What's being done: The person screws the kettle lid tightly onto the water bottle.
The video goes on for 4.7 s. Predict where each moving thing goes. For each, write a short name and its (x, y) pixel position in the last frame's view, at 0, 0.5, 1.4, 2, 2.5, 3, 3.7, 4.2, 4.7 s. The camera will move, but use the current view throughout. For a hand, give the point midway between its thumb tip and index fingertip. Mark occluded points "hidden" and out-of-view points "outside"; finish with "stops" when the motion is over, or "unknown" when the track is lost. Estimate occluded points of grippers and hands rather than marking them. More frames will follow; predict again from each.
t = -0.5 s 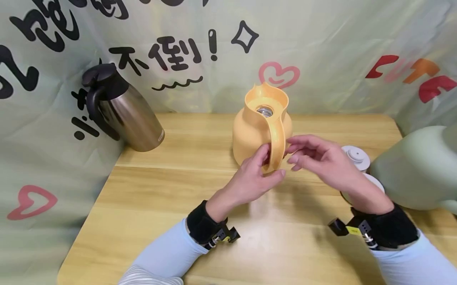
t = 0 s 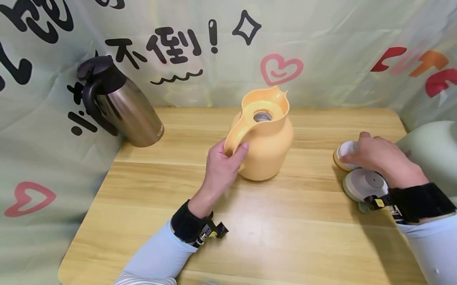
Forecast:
orange thermos jug: (262, 141) (256, 143) (255, 144) stops
orange and white screw lid: (347, 154) (336, 141) (305, 106) (304, 89) (301, 88) (295, 83) (254, 103) (251, 108) (253, 108)
left hand: (250, 149) (236, 150) (235, 152) stops

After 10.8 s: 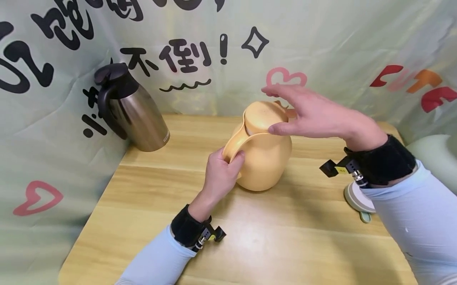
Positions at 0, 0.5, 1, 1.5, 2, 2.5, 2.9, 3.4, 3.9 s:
right hand: (270, 110) (268, 110) (265, 109) (262, 114) (274, 113) (271, 116) (265, 116) stops

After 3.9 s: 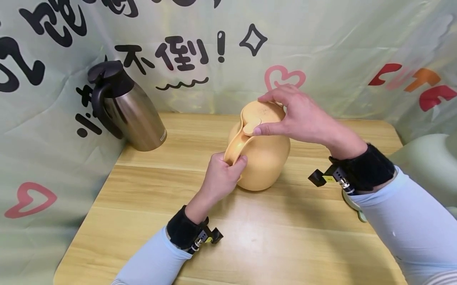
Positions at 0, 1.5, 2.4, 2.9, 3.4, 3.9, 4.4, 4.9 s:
orange thermos jug: (259, 151) (232, 137) (184, 111) stops
orange and white screw lid: (261, 115) (229, 99) (172, 76) stops
left hand: (246, 165) (220, 142) (173, 113) (173, 112) (175, 113) (163, 118) (222, 150) (240, 170)
right hand: (262, 116) (294, 136) (295, 162) (307, 165) (312, 166) (324, 164) (355, 162) (436, 128)

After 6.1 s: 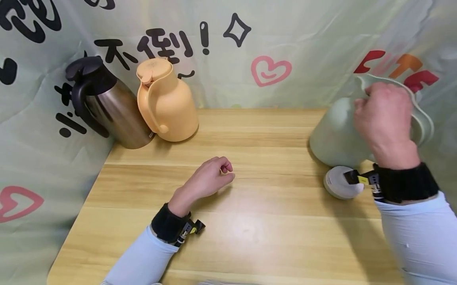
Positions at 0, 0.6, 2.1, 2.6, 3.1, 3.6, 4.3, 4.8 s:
pale green thermos jug: (351, 128) (286, 125) (244, 127) (241, 129) (241, 130) (240, 133) (241, 140) (238, 140)
green and white screw lid: (342, 183) (342, 183) (342, 183) (342, 183) (339, 181) (309, 156) (293, 157) (290, 156)
left hand: (236, 174) (237, 176) (255, 155) (252, 153) (249, 154) (248, 160) (255, 173) (256, 173)
right hand: (370, 99) (290, 99) (264, 147) (293, 148) (342, 171) (314, 155) (298, 154) (297, 158)

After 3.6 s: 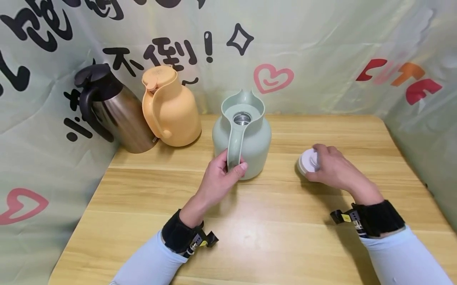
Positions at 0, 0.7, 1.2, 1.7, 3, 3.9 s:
green and white screw lid: (309, 162) (293, 162) (291, 162) (289, 154) (264, 86) (234, 113)
left hand: (249, 165) (256, 178) (257, 178) (257, 178) (258, 177) (260, 175)
right hand: (316, 161) (300, 160) (299, 164) (298, 155) (277, 74) (234, 112)

